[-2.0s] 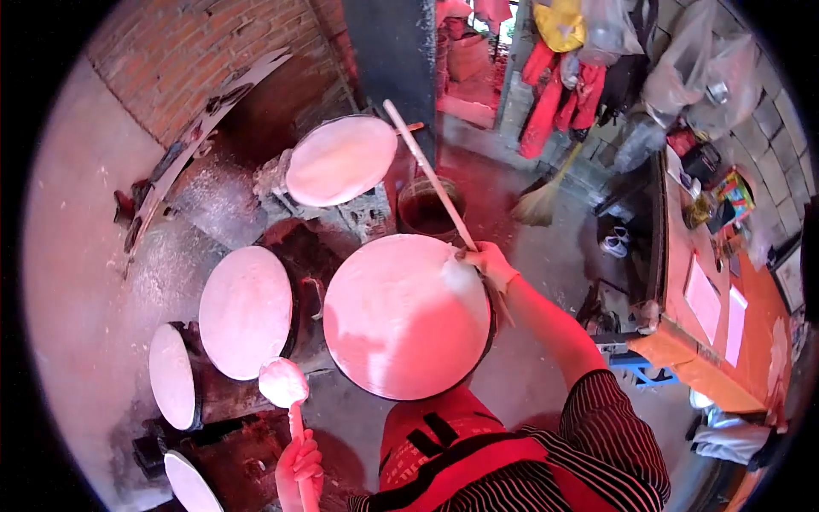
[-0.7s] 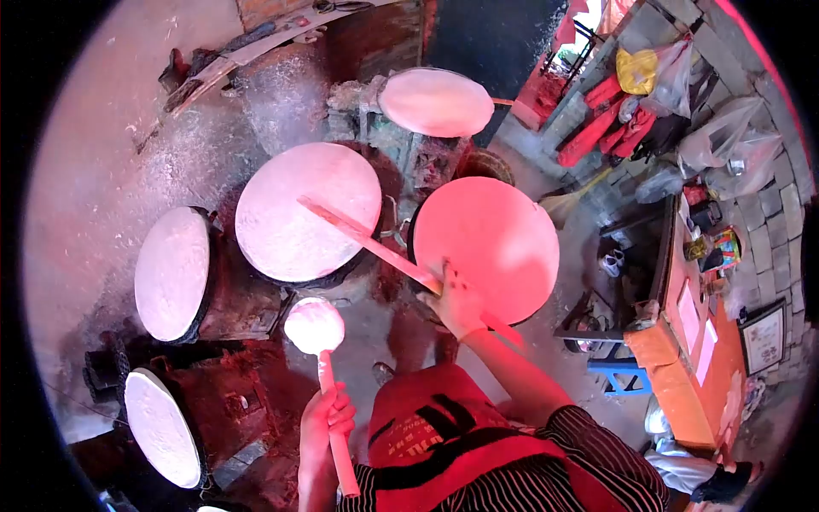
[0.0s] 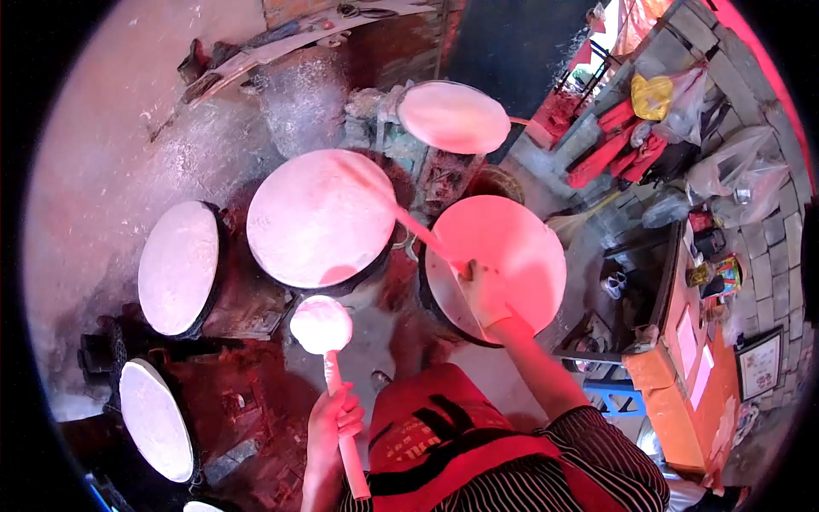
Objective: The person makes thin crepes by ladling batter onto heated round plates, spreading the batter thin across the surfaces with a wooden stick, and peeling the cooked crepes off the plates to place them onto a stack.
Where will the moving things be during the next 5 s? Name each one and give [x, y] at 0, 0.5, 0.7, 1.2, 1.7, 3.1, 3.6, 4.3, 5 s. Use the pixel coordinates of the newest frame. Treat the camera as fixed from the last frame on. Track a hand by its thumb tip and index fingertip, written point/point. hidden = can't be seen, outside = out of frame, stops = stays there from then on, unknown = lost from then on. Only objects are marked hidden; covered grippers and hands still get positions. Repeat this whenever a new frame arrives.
ladle with white handle: [331, 366] [390, 294] [375, 247] [322, 144] [405, 181] [482, 282] [454, 382] [402, 481] [483, 457]
long flat wooden stick: [425, 237] [529, 61] [590, 57] [502, 137] [553, 143] [573, 300] [557, 300] [523, 287] [549, 290]
thin round crepe: [499, 266] [567, 165] [524, 95] [453, 115] stops
left hand: [341, 389]/[350, 387] [386, 320]/[397, 316] [370, 271]/[381, 269] [321, 162]/[326, 166] [411, 211]/[413, 210] [488, 299]/[486, 298] [474, 392]/[474, 393] [426, 443]/[428, 443] [481, 446]/[482, 445]
right hand: [465, 273]/[473, 272] [570, 100]/[570, 100] [572, 41]/[571, 49] [490, 133]/[489, 137] [547, 156]/[537, 163] [566, 324]/[567, 310] [551, 320]/[553, 307] [529, 308]/[523, 294] [579, 317]/[565, 302]

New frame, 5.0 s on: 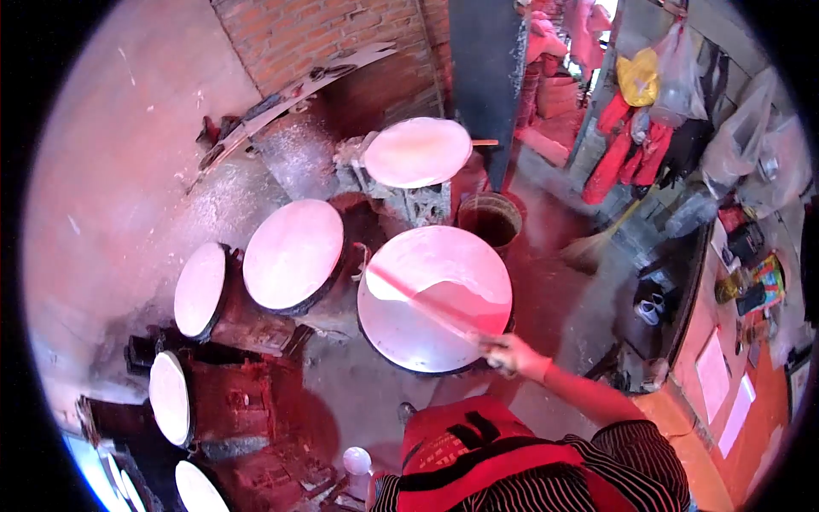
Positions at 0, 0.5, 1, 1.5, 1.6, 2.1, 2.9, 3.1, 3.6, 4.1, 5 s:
ladle with white handle: [367, 471] [387, 487] [379, 488] [333, 465] [321, 449] [290, 481] [315, 458] [335, 453] [376, 443] [366, 437] [373, 429]
long flat wooden stick: [445, 317] [463, 301] [450, 277] [470, 362] [465, 388] [347, 320] [425, 380] [457, 372] [452, 375] [468, 329] [487, 345]
left hand: [367, 460]/[371, 460] [384, 478]/[388, 477] [390, 491]/[395, 491] [343, 470]/[347, 469] [330, 456]/[334, 457] [304, 481]/[306, 481] [329, 468]/[334, 464] [351, 462]/[355, 457] [392, 453]/[397, 447] [387, 449]/[392, 447] [377, 446]/[376, 448]
right hand: [486, 349]/[472, 332] [500, 321]/[488, 315] [487, 304]/[471, 297] [513, 394]/[504, 379] [513, 429]/[508, 413] [342, 332]/[351, 322] [428, 408]/[430, 391] [454, 396]/[452, 381] [487, 397]/[476, 386] [487, 353]/[488, 336] [476, 365]/[483, 350]

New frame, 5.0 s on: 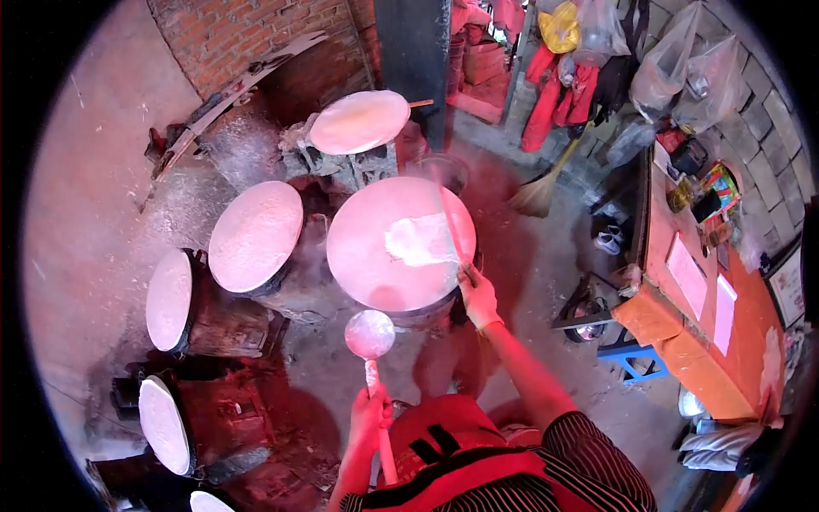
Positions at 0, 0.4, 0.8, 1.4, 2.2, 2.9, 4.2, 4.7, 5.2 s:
ladle with white handle: [372, 371] [362, 301] [356, 301] [269, 424] [208, 480] outside outside outside outside
long flat wooden stick: [462, 262] [473, 299] [440, 309] [378, 340] [148, 434] [158, 491] outside outside outside
thin round crepe: [164, 424] [164, 424] [164, 424] [164, 424] [157, 425] [151, 441] outside stops
left hand: [381, 388]/[380, 392] [371, 318]/[371, 318] [353, 308]/[362, 307] [278, 427]/[275, 433] [210, 477]/[210, 474] outside outside outside outside
right hand: [456, 284]/[460, 270] [474, 344]/[478, 329] [445, 329]/[443, 315] [406, 383]/[408, 364] [156, 412]/[159, 408] [151, 462]/[151, 455] outside outside outside

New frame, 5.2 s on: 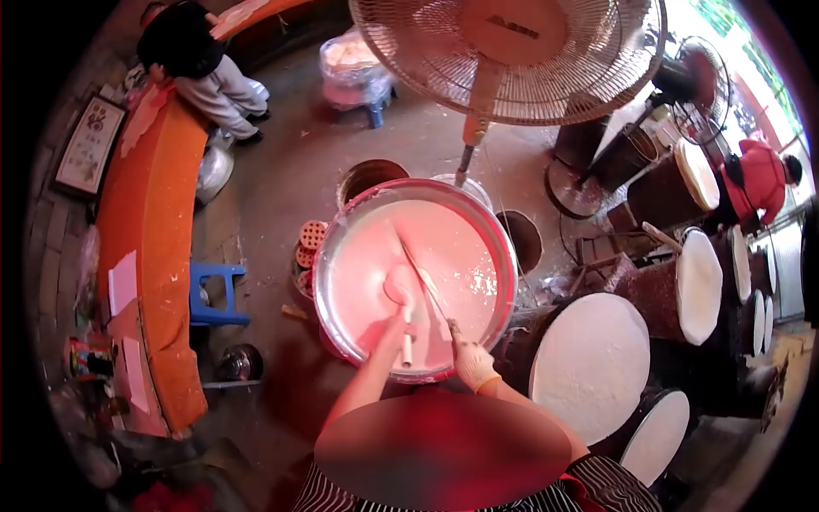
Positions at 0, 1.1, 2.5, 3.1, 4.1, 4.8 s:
ladle with white handle: [407, 311] [370, 401] outside outside outside outside
long flat wooden stick: [438, 305] [525, 416] outside outside outside outside
left hand: [401, 312]/[407, 317] [376, 389]/[382, 405] outside outside outside outside
right hand: [459, 347]/[456, 320] [540, 455]/[553, 441] outside outside outside outside

